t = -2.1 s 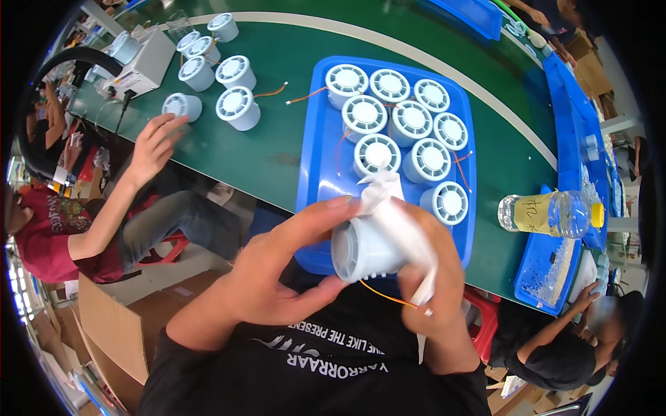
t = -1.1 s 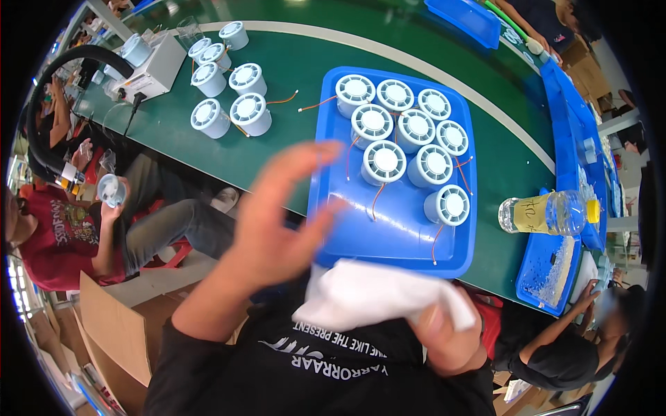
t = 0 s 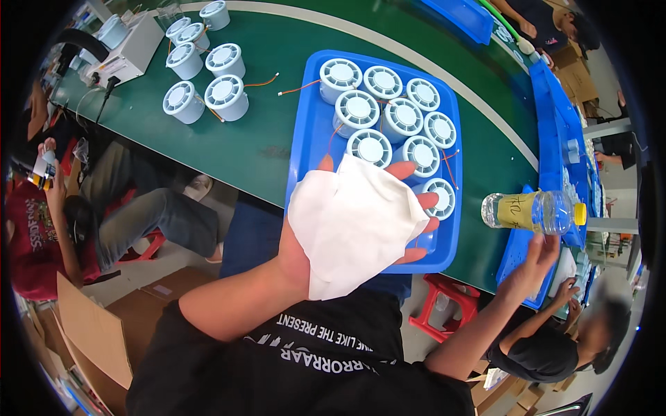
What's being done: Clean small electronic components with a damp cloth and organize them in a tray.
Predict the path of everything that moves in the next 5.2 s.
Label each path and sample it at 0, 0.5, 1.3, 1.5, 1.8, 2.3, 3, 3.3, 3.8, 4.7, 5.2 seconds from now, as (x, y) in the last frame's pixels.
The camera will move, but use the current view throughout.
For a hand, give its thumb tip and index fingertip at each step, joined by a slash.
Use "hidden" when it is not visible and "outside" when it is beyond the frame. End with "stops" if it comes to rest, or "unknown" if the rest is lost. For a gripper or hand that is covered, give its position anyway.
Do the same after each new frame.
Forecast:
white cleaning cloth: (352, 224) (335, 204) (339, 206) (340, 210) (338, 199) (333, 197) (329, 177) (326, 181) (330, 190) (328, 179) (354, 203)
clear bottle with yellow cap: (533, 212) (487, 254) (381, 328) (394, 311) (387, 320) (414, 298) (374, 326) (382, 315) (385, 302) (390, 304) (539, 230)
left hand: (328, 154)/(407, 162) (269, 129)/(388, 131) (272, 125)/(409, 138) (286, 137)/(412, 148) (277, 116)/(412, 133) (270, 114)/(406, 131) (261, 99)/(392, 104) (256, 99)/(393, 105) (271, 110)/(399, 126) (267, 98)/(395, 111) (314, 113)/(404, 132)
right hand: (541, 233)/(553, 225) (462, 302)/(467, 245) (406, 352)/(360, 333) (424, 330)/(371, 309) (418, 333)/(365, 322) (452, 309)/(389, 304) (402, 343)/(352, 336) (414, 331)/(358, 324) (424, 314)/(363, 312) (422, 323)/(362, 305) (517, 220)/(535, 206)

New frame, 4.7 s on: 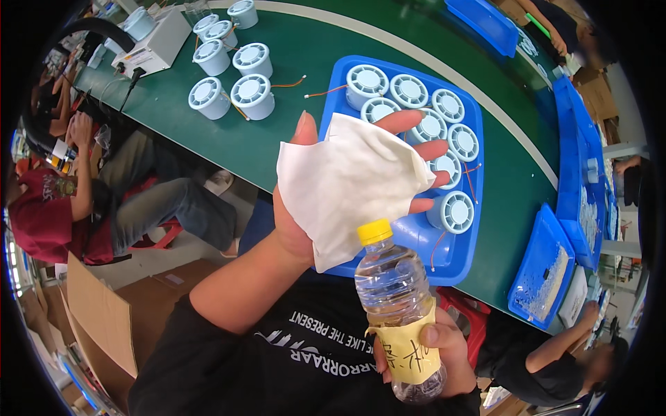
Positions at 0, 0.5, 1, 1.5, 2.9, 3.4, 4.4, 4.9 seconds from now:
white cleaning cloth: (350, 185) (374, 211) (437, 270) (470, 299) (424, 221) (435, 221) (426, 222) (458, 227)
clear bottle with yellow cap: (400, 312) (553, 250) (546, 245) stops
pale blue cylindrical fan unit: (452, 212) (452, 212) (452, 212) (452, 212) (399, 264) (401, 257) (397, 238) (399, 246)
left hand: (294, 101)/(419, 121) (340, 119)/(427, 142) (469, 193)/(495, 233) (505, 254)/(507, 251) (398, 296)/(401, 220) (405, 294)/(410, 216) (404, 273)/(394, 211) (374, 262)/(401, 220)
right hand: (430, 333)/(372, 311) (532, 238)/(551, 225) (521, 295)/(517, 277) (504, 308)/(486, 278) (431, 261)/(413, 226) (420, 251)/(414, 230) (405, 266)/(425, 221) (473, 223)/(452, 206)

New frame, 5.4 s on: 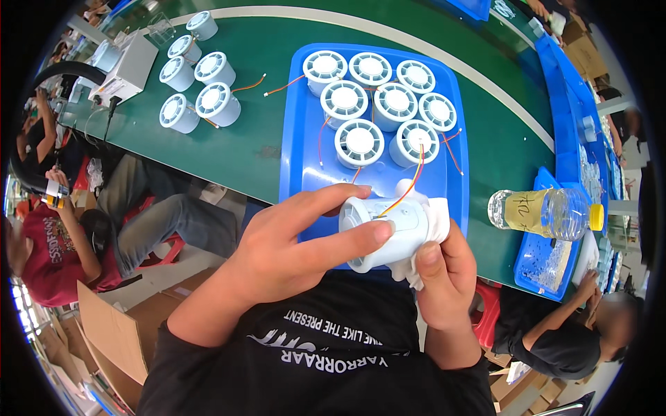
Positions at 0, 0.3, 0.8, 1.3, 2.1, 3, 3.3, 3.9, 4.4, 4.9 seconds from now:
white cleaning cloth: (429, 227) (447, 234) (457, 225) (450, 224) (457, 237) (449, 230) (461, 221) (445, 214) (365, 222) (464, 234)
pale blue cylindrical fan unit: (383, 232) (399, 226) (410, 225) (407, 222) (409, 229) (405, 225) (392, 225) (379, 233) (357, 245) (358, 211)
left hand: (339, 232)/(377, 223) (371, 260)/(368, 177) (379, 272)/(380, 184) (369, 264)/(373, 176) (377, 260)/(383, 190) (367, 254)/(394, 187) (356, 251)/(378, 182) (338, 254)/(365, 199) (340, 258)/(350, 195) (338, 241)/(341, 173)
right hand: (426, 250)/(401, 211) (414, 262)/(429, 213) (438, 248)/(433, 204) (437, 244)/(425, 207) (421, 272)/(446, 211) (481, 197)/(428, 186) (506, 218)/(470, 183) (487, 200)/(452, 183) (367, 288)/(367, 234) (505, 223)/(471, 201)

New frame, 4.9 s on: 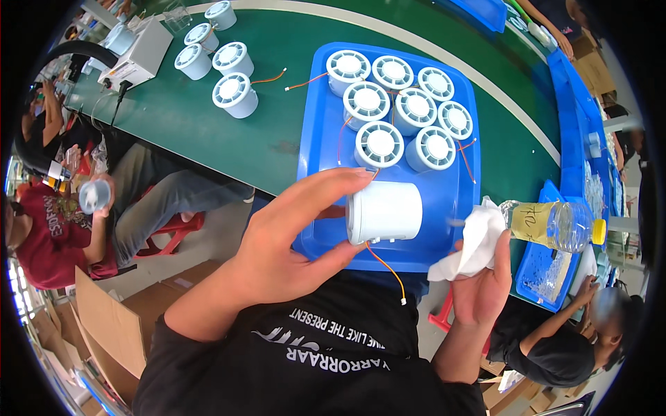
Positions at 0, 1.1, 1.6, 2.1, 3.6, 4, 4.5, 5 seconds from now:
white cleaning cloth: (473, 241) (463, 220) (452, 222) (448, 222) (442, 216) (438, 213) (448, 219) (468, 206)
pale blue cylindrical fan unit: (385, 212) (381, 219) (381, 219) (393, 196) (299, 201) (275, 49) (263, 61) (263, 61)
pale blue cylindrical fan unit: (379, 146) (379, 146) (379, 146) (379, 146) (379, 146) (379, 146) (388, 148) (392, 210)
left hand: (357, 241)/(369, 174) (370, 259)/(358, 196) (368, 267)/(351, 200) (339, 177)/(411, 201) (292, 151)/(355, 215) (280, 54)/(272, 27) (383, 173)/(394, 130) (373, 248)/(368, 172)
right hand: (512, 233)/(482, 210) (513, 219)/(480, 199) (497, 219)/(462, 199) (490, 222)/(452, 203) (489, 206)/(456, 185) (483, 206)/(451, 185) (495, 215)/(464, 188) (512, 217)/(483, 184)

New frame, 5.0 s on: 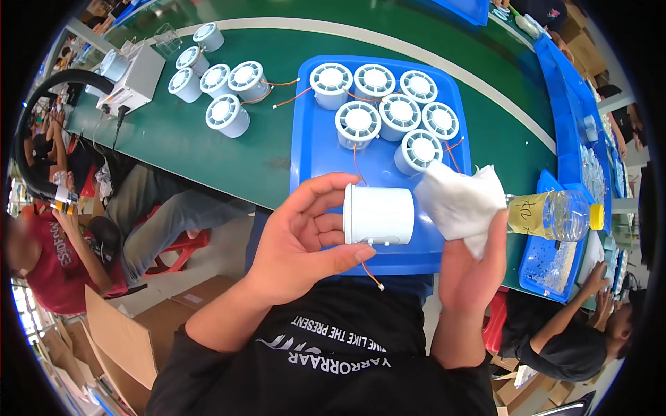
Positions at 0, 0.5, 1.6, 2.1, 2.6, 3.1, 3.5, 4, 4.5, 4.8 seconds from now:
white cleaning cloth: (461, 205) (348, 242) (396, 193) (383, 188) (422, 200) (418, 261) (441, 255) (431, 246) (449, 247) (447, 259)
pale blue cylindrical fan unit: (379, 215) hidden (373, 221) (380, 236) (387, 253) (379, 247) (398, 238) (388, 239) (394, 239) (397, 244)
left hand: (364, 253)/(356, 180) (352, 274)/(344, 204) (371, 250)/(364, 183) (360, 236)/(355, 185) (352, 270)/(366, 245) (353, 266)/(382, 257) (364, 283)/(365, 192) (362, 278)/(367, 204) (365, 279)/(365, 196) (370, 282)/(372, 202)
right hand: (506, 212)/(476, 182) (361, 296)/(368, 231) (384, 224)/(395, 198) (372, 230)/(387, 198) (433, 202)/(411, 204) (420, 270)/(402, 252) (413, 269)/(419, 248) (447, 237)/(423, 209) (459, 261)/(450, 212) (409, 277)/(413, 238)

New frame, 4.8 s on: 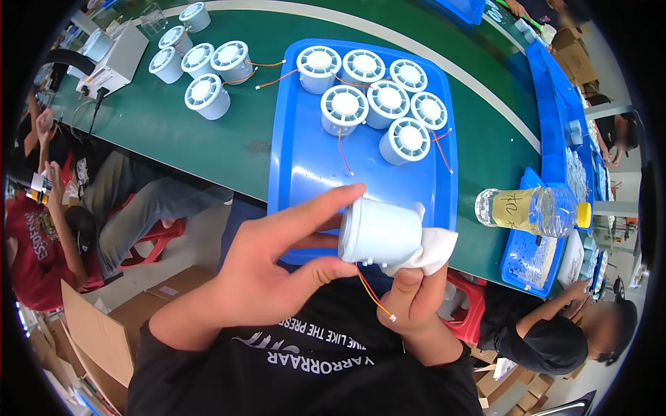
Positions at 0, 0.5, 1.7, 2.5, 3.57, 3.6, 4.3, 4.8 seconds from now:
white cleaning cloth: (432, 250) (439, 260) (446, 218) (455, 215) (424, 215) (423, 215) (417, 203) (412, 201)
pale blue cylindrical fan unit: (381, 233) (390, 236) (375, 227) (358, 206) (243, 95) (239, 92) (315, 191) (289, 162)
left hand: (353, 273)/(354, 189) (360, 283)/(364, 189) (348, 246)/(345, 201) (336, 246)/(326, 174) (227, 133)/(239, 79) (220, 123)/(233, 70) (277, 217)/(260, 130) (255, 197)/(253, 120)
right hand: (393, 267)/(396, 227) (400, 272)/(408, 239) (496, 194)/(445, 162) (492, 208)/(461, 185) (476, 212)/(438, 186) (475, 212)/(438, 186) (472, 206)/(423, 175) (449, 205)/(409, 185)

